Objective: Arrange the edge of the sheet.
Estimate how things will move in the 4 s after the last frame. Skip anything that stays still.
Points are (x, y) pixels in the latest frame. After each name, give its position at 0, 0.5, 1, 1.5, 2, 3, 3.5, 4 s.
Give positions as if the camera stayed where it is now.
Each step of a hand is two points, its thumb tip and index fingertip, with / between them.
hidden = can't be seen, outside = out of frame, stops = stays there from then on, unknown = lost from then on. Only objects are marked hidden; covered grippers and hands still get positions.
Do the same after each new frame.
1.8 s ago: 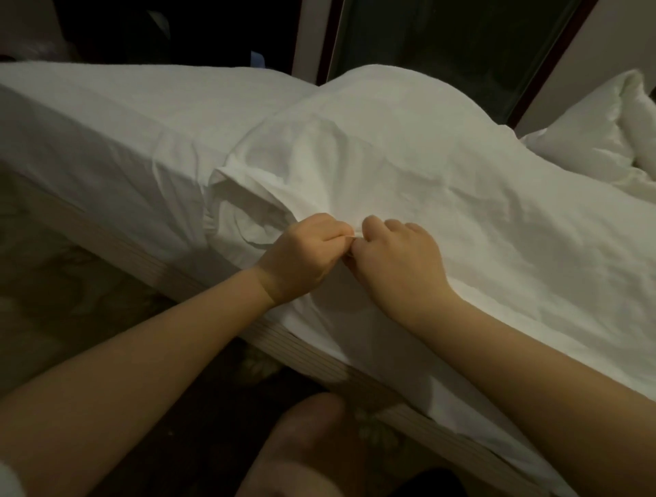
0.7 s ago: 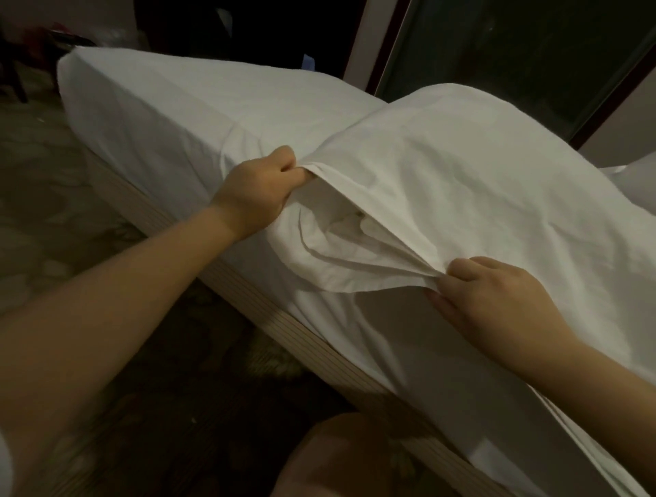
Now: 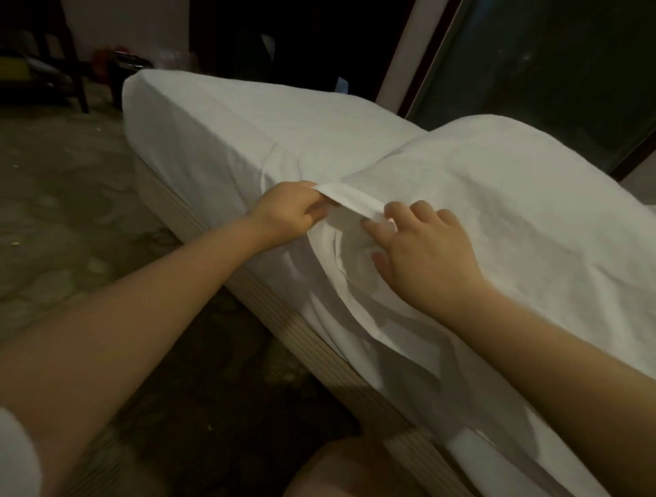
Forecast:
white duvet in its cover: (543, 241) (542, 223) (556, 208) (557, 206) (560, 216) (530, 230) (512, 232) (504, 216)
left hand: (324, 205)/(332, 196) (316, 200)/(332, 180) (348, 200)/(341, 204) (311, 170)/(296, 180) (323, 207)/(307, 203) (309, 168)/(307, 145) (288, 172)/(296, 171) (294, 187)/(292, 178)
right hand: (377, 246)/(371, 220) (380, 204)/(355, 161) (385, 178)/(357, 149) (342, 178)/(352, 190) (341, 180)/(346, 177) (345, 236)/(340, 221) (325, 274)/(326, 260) (301, 282)/(308, 257)

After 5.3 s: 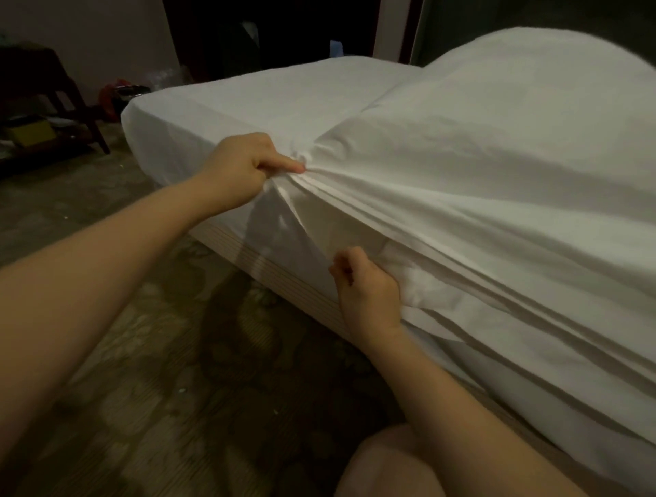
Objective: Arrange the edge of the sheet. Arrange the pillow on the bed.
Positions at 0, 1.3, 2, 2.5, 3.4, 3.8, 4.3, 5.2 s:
white duvet in its cover: (543, 149) (578, 159) outside outside outside outside outside outside
left hand: (278, 161)/(298, 157) (246, 159)/(282, 159) (463, 146)/(483, 125) outside outside outside outside outside
right hand: (334, 268)/(338, 268) (432, 329)/(429, 338) (552, 198)/(544, 173) outside outside outside outside outside

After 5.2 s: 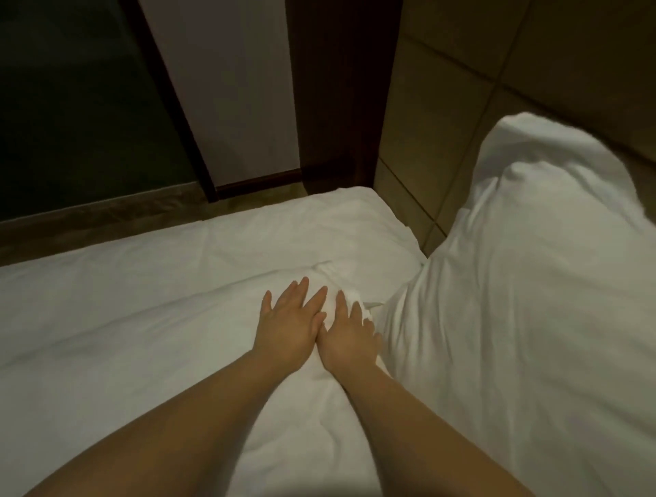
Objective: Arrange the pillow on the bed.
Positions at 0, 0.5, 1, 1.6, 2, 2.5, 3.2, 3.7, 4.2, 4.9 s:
white duvet in its cover: (287, 441) (253, 432) (263, 424) outside outside outside outside outside outside outside
left hand: (320, 306)/(322, 281) (324, 293)/(303, 272) (338, 272)/(345, 275) (265, 318)/(258, 276) outside unknown
right hand: (323, 316)/(343, 289) (321, 329)/(345, 317) (351, 299)/(357, 299) (310, 307)/(328, 278) outside unknown

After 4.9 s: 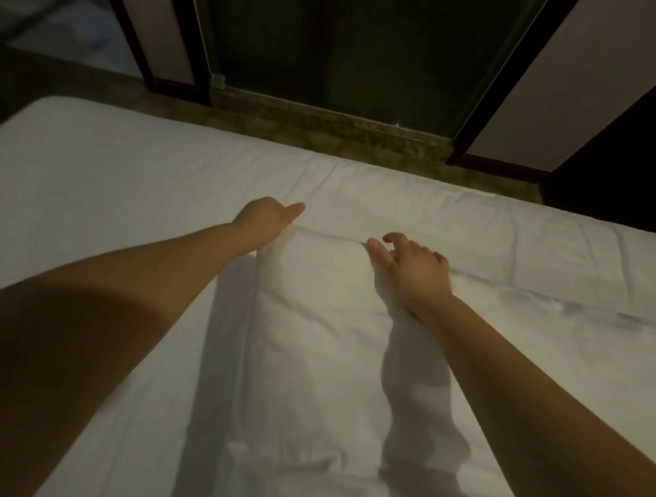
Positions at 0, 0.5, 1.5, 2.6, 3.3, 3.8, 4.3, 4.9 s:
white duvet in its cover: (451, 430) (419, 381) (446, 370) (482, 480) stops
left hand: (300, 201)/(283, 223) (307, 192)/(306, 204) (283, 190)/(304, 213) (378, 356)/(371, 327) outside outside outside unknown
right hand: (372, 237)/(381, 240) (308, 205)/(327, 222) (312, 268)/(333, 235) (410, 322)/(422, 300) (436, 474)/(449, 427) outside unknown

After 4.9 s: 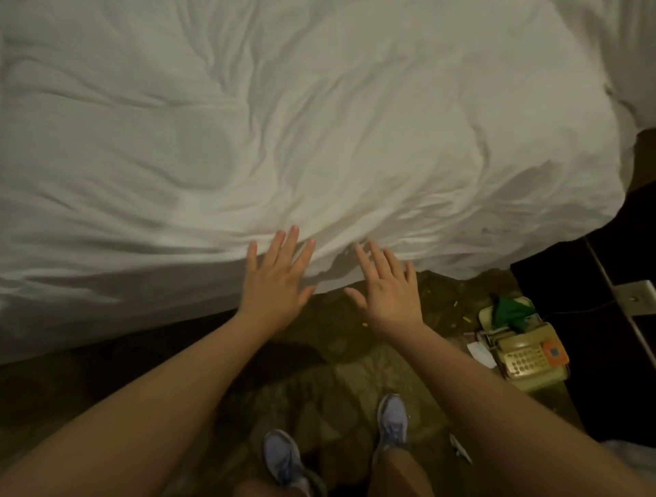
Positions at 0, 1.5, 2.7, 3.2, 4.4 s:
white duvet in its cover: (308, 82) (308, 82) (278, 113) (286, 112) (285, 108)
left hand: (315, 282)/(311, 233) (320, 268)/(335, 250) (341, 297)/(341, 266) (319, 295)/(336, 294) (327, 292)/(324, 283)
right hand: (345, 282)/(358, 239) (361, 289)/(362, 264) (353, 310)/(354, 286) (362, 285)/(363, 279) (366, 272)/(369, 262)

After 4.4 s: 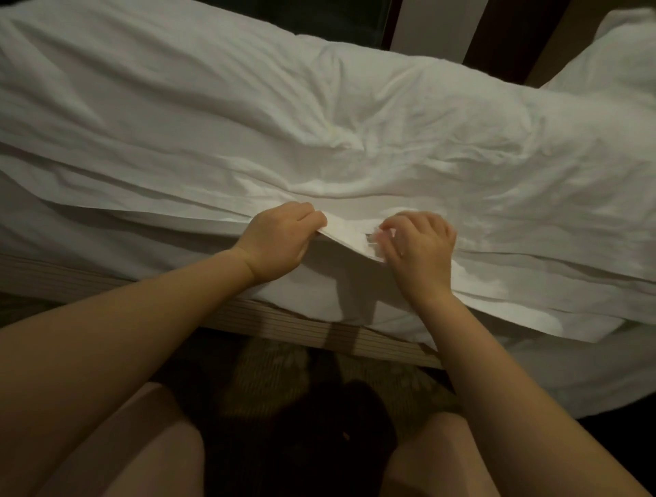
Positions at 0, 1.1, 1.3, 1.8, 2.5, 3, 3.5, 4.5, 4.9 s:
white duvet in its cover: (338, 128) (339, 112) (342, 124) (366, 90) outside outside outside outside hidden
left hand: (314, 228)/(315, 229) (328, 175)/(336, 164) (343, 170)/(330, 172) (352, 128)/(314, 138) outside outside outside outside unknown
right hand: (376, 230)/(382, 230) (363, 218)/(399, 185) (383, 196)/(411, 205) (396, 169)/(425, 175) outside outside outside outside outside

